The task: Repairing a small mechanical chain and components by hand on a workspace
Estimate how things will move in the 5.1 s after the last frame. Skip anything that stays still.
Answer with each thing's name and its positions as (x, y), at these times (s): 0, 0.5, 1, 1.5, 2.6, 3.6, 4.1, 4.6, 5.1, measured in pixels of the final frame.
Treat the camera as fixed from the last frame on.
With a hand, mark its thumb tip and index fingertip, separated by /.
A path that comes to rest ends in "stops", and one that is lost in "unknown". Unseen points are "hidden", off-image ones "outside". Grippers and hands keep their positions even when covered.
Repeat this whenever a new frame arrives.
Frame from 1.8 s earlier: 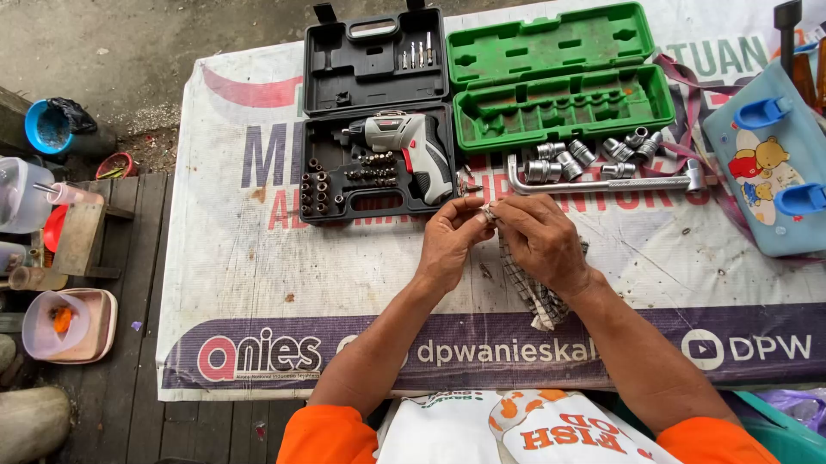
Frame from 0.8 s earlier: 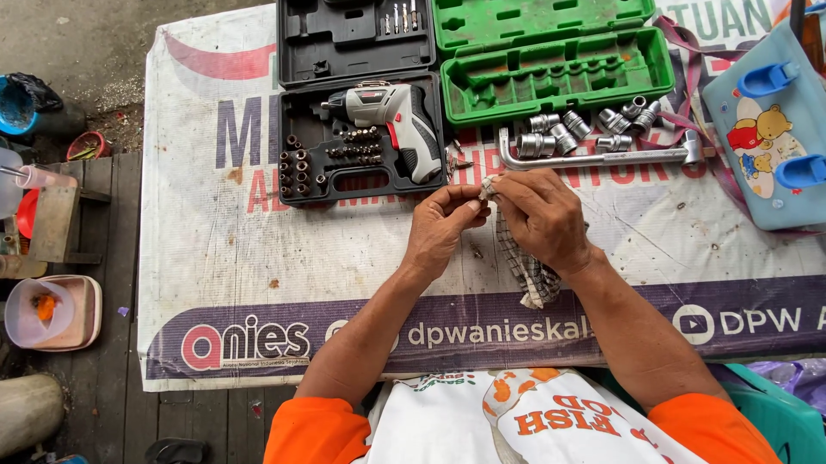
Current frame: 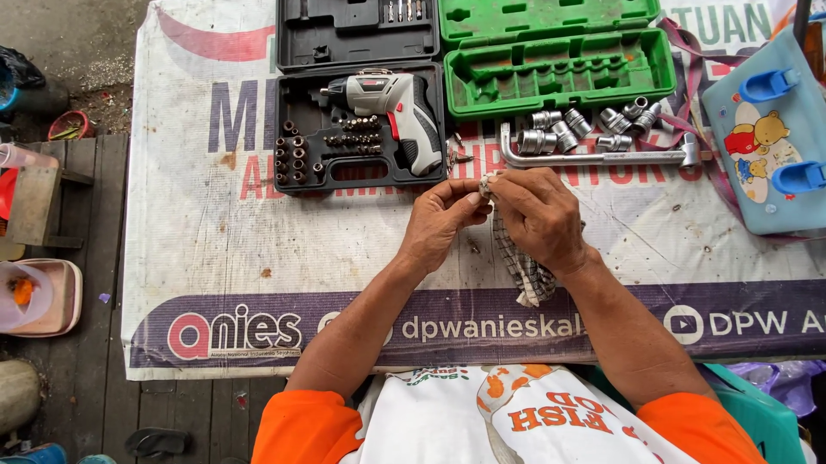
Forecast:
left hand: (479, 194)/(483, 184) (477, 193)/(483, 182) (482, 195)/(485, 183) (480, 193)/(478, 178) (471, 188)/(470, 165) (470, 188)/(460, 156) (474, 190)/(456, 153) (479, 195)/(452, 151) (483, 199)/(449, 150)

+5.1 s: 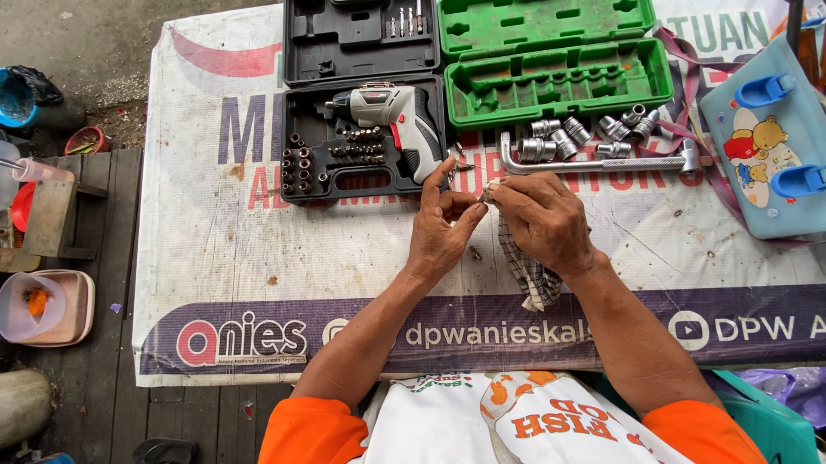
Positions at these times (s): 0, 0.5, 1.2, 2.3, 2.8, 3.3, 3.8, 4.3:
left hand: (483, 207)/(450, 160) (485, 208)/(449, 159) (472, 200)/(437, 152) (470, 199)/(438, 157) (468, 199)/(437, 157) (478, 206)/(452, 163) (478, 204)/(459, 167) (475, 199)/(462, 169)

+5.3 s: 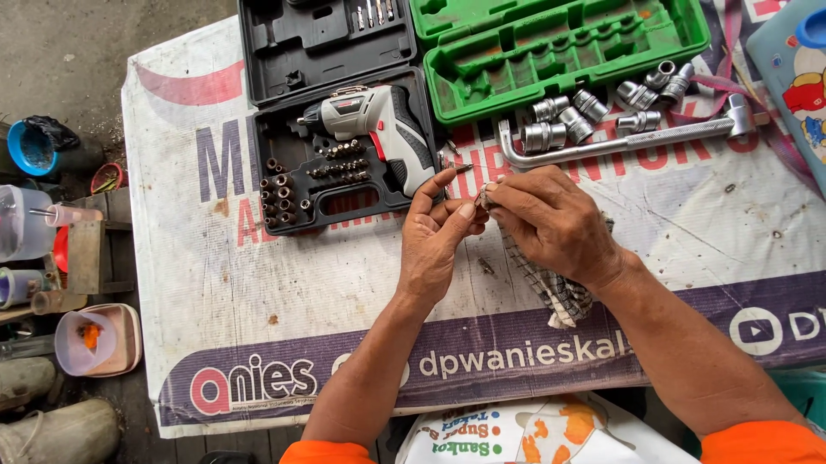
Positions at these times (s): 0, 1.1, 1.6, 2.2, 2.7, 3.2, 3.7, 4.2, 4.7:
left hand: (470, 206)/(451, 173) (471, 206)/(448, 171) (477, 213)/(447, 174) (470, 211)/(445, 175) (466, 208)/(453, 178) (473, 208)/(467, 189) (473, 210)/(476, 190) (474, 212)/(451, 177) (468, 209)/(433, 170)

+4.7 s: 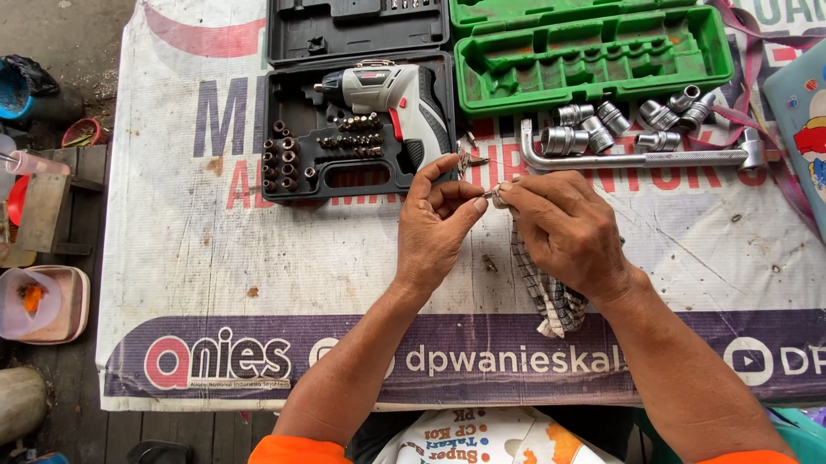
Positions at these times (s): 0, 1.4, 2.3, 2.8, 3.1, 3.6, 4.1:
checkered cloth rag: (549, 281) (544, 291) (547, 291) (545, 298) (519, 287) (512, 277) (528, 278)
small metal screwdriver bit: (488, 195) (487, 206) (496, 214) (467, 194) (459, 186) (349, 156) (339, 151)
left hand: (485, 201)/(454, 157) (483, 207)/(449, 150) (501, 223)/(475, 159) (477, 198)/(460, 158) (460, 187)/(443, 150) (342, 159)/(302, 123) (339, 156)/(304, 120)
right hand: (514, 198)/(506, 195) (504, 209)/(495, 200) (508, 203)/(505, 202) (499, 208)/(493, 202) (478, 200)/(468, 197) (464, 198)/(454, 188) (481, 198)/(481, 185)

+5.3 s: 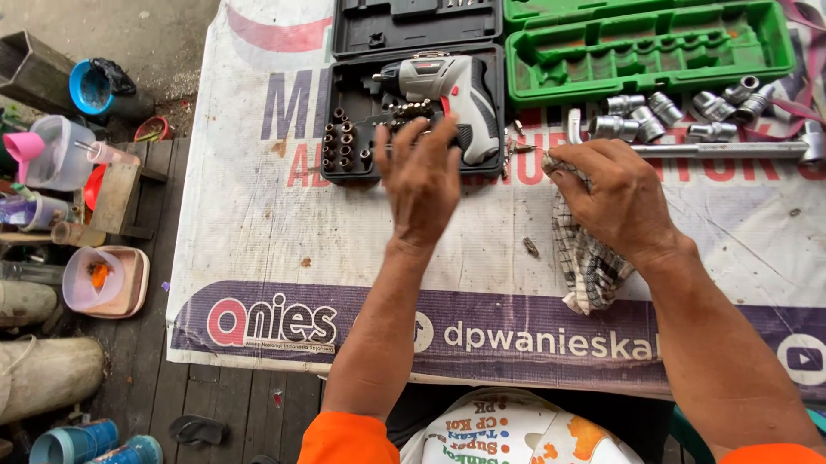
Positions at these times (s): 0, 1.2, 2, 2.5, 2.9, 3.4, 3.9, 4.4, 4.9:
small metal screwdriver bit: (523, 150) (541, 141) (528, 168) (529, 166) (533, 169) (538, 170) (539, 172) (540, 171) (532, 165)
left hand: (459, 150)/(453, 115) (549, 155)/(555, 112) (521, 167)/(496, 133) (525, 168)/(501, 135) (531, 173)/(506, 134) (530, 173)/(508, 137) (538, 177)/(511, 135) (537, 176)/(518, 140) (528, 169)/(513, 138)
right hand: (556, 172)/(552, 153) (570, 152)/(568, 140) (558, 161)/(541, 152) (563, 157)/(546, 146) (553, 160)/(545, 157) (560, 156)/(557, 156) (558, 158)/(556, 157) (562, 155)/(559, 155) (554, 159)/(550, 158)

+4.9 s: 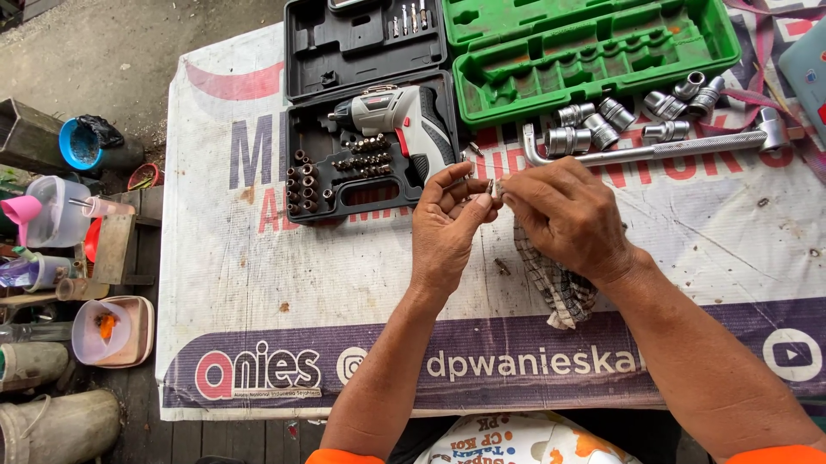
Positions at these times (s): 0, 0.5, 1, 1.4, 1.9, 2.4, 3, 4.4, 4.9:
left hand: (486, 195)/(469, 165) (491, 198)/(472, 164) (489, 197)/(468, 164) (487, 192)/(464, 163) (483, 192)/(457, 162) (490, 193)/(465, 162) (490, 198)/(466, 168) (489, 196)/(443, 160) (497, 200)/(456, 162)

